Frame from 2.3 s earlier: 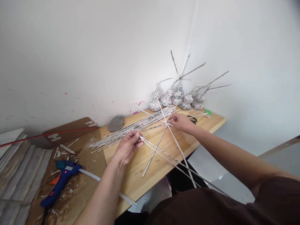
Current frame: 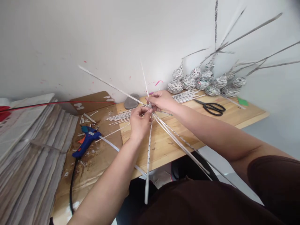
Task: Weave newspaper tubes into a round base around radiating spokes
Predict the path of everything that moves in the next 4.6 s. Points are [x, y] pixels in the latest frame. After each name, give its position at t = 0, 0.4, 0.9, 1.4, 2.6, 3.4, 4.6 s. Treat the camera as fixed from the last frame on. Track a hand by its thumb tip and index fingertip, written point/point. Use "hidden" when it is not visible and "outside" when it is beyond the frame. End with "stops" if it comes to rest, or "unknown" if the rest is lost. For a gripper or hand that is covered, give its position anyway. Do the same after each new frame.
star-shaped frame of newspaper tube spokes: [152, 111] [151, 111] [154, 110] [152, 110] [152, 115] [159, 122] [157, 120]
long folded newspaper weaving tube: [177, 137] [177, 137] [182, 131] [185, 130] [191, 126] [176, 87] [183, 122]
right hand: [143, 99]/[148, 104] [147, 108]/[151, 109] [155, 107]/[160, 110] [161, 110]/[164, 113] [175, 110]/[179, 114] [155, 41]/[156, 54] [159, 122]/[154, 110]

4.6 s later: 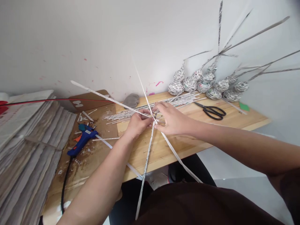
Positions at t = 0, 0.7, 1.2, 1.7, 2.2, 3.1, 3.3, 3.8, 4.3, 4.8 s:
long folded newspaper weaving tube: [180, 125] [198, 127] [182, 118] [205, 113] [199, 110] stops
left hand: [157, 119]/[153, 115] [159, 119]/[152, 116] [154, 112]/[149, 114] [153, 114]/[147, 115] [151, 114]/[147, 115] [152, 115]/[147, 114] [153, 117]/[149, 115] [154, 116]/[151, 115] [153, 119]/[152, 119] [153, 114]/[149, 116]
right hand: [157, 124]/[152, 112] [168, 119]/[162, 116] [166, 117]/[157, 114] [161, 113]/[157, 114] [152, 106]/[158, 113] [147, 110]/[148, 113] stops

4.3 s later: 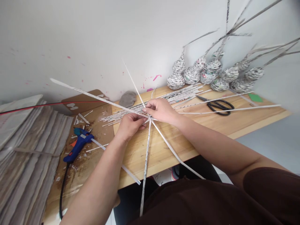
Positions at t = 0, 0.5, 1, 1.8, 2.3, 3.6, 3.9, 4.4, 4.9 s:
left hand: [149, 119]/[148, 119] [148, 115]/[145, 116] [148, 115]/[144, 116] [148, 117]/[144, 116] [147, 117]/[144, 116] [148, 117]/[145, 117] [148, 115]/[144, 115] [145, 117]/[141, 114] [146, 118]/[144, 115]
right hand: [144, 110]/[147, 112] [144, 111]/[145, 113] [149, 112]/[155, 115] [152, 115]/[149, 115] [149, 117]/[147, 117] [151, 116]/[148, 116] [148, 116]/[147, 116] [148, 114]/[147, 116] [146, 115]/[147, 116]

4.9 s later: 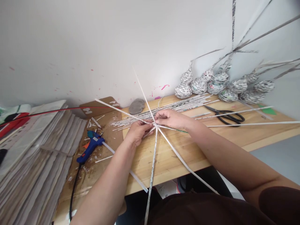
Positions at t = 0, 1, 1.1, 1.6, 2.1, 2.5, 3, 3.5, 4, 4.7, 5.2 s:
left hand: [154, 125]/[152, 122] [158, 125]/[154, 122] [158, 125]/[154, 123] [159, 126]/[155, 123] [157, 123]/[153, 121] [153, 119]/[151, 127] [157, 124]/[155, 122] [155, 125]/[156, 124] [157, 125]/[156, 124] [156, 126]/[158, 127] [155, 126]/[154, 127]
right hand: [155, 122]/[156, 123] [158, 122]/[156, 125] [158, 121]/[157, 124] [157, 120]/[157, 124] [157, 124]/[157, 125] [161, 122]/[157, 123] [160, 122]/[157, 123] [159, 125]/[156, 124] [158, 121]/[158, 123] [158, 123]/[157, 124] [160, 125]/[158, 125]

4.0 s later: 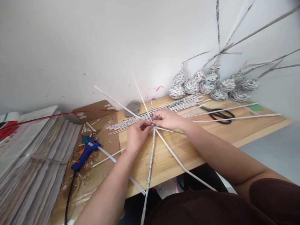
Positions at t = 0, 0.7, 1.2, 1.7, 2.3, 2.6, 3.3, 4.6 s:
star-shaped frame of newspaper tube spokes: [155, 126] [155, 128] [156, 128] [154, 127] [154, 127] [152, 126] [148, 123] [143, 118]
long folded newspaper weaving tube: [202, 117] [202, 118] [202, 118] [201, 118] [201, 119] [200, 118] [198, 113] [203, 108]
left hand: [152, 126]/[152, 125] [152, 128]/[153, 128] [151, 128]/[150, 129] [158, 132]/[154, 130] [153, 122]/[152, 127] [149, 122]/[149, 123] [145, 122]/[145, 122] [143, 117]/[142, 118]
right hand: [153, 123]/[153, 125] [153, 124]/[153, 125] [156, 126]/[154, 127] [153, 124]/[153, 125] [152, 123]/[152, 124] [150, 122]/[150, 123] [146, 119]/[145, 119] [147, 116]/[144, 114]

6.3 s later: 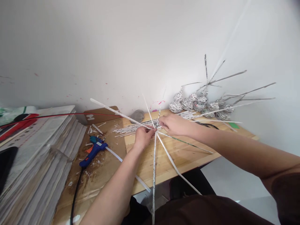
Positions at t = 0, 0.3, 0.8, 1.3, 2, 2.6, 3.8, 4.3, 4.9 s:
star-shaped frame of newspaper tube spokes: [157, 131] [158, 132] [161, 133] [165, 139] [164, 136] [153, 141] [132, 153] [126, 156] [127, 154]
long folded newspaper weaving tube: [199, 117] [201, 116] [204, 114] [200, 127] [202, 125] [200, 112] [125, 174] [115, 179] [118, 181]
left hand: [159, 129]/[155, 130] [159, 130]/[156, 131] [164, 132]/[160, 132] [170, 139]/[166, 138] [167, 135]/[163, 134] [155, 139]/[153, 138] [134, 150]/[130, 151] [127, 154]/[121, 152] [130, 154]/[125, 152]
right hand: [163, 125]/[162, 125] [167, 125]/[163, 125] [171, 124]/[168, 122] [176, 131]/[171, 129] [171, 130]/[174, 132] [165, 130]/[163, 132] [138, 141]/[138, 142] [124, 147]/[129, 147] [124, 144]/[129, 145]

